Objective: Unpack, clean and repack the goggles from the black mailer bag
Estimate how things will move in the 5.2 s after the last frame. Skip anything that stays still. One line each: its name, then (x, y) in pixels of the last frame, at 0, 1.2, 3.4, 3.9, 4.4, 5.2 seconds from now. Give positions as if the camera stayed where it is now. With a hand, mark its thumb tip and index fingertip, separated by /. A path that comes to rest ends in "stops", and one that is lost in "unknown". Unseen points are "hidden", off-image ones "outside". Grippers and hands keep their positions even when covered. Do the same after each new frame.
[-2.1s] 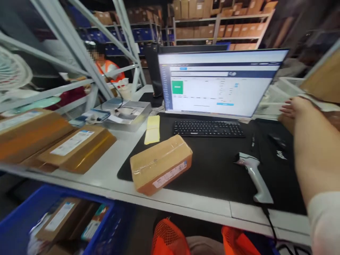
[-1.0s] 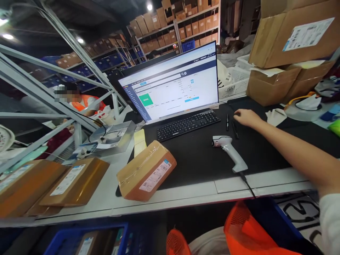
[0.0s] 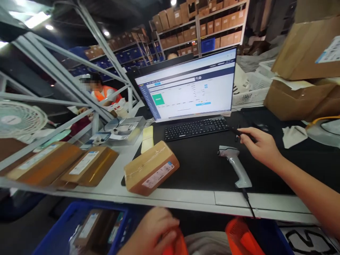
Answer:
slim black utility knife: (238, 132) (208, 161) hidden (245, 141) stops
left hand: (183, 224)/(188, 216) (202, 162)/(199, 164) (198, 159)/(198, 161) (198, 157)/(198, 160) (197, 158)/(194, 162) (200, 158)/(197, 164)
right hand: (241, 135)/(237, 131) (229, 162)/(222, 158) unknown

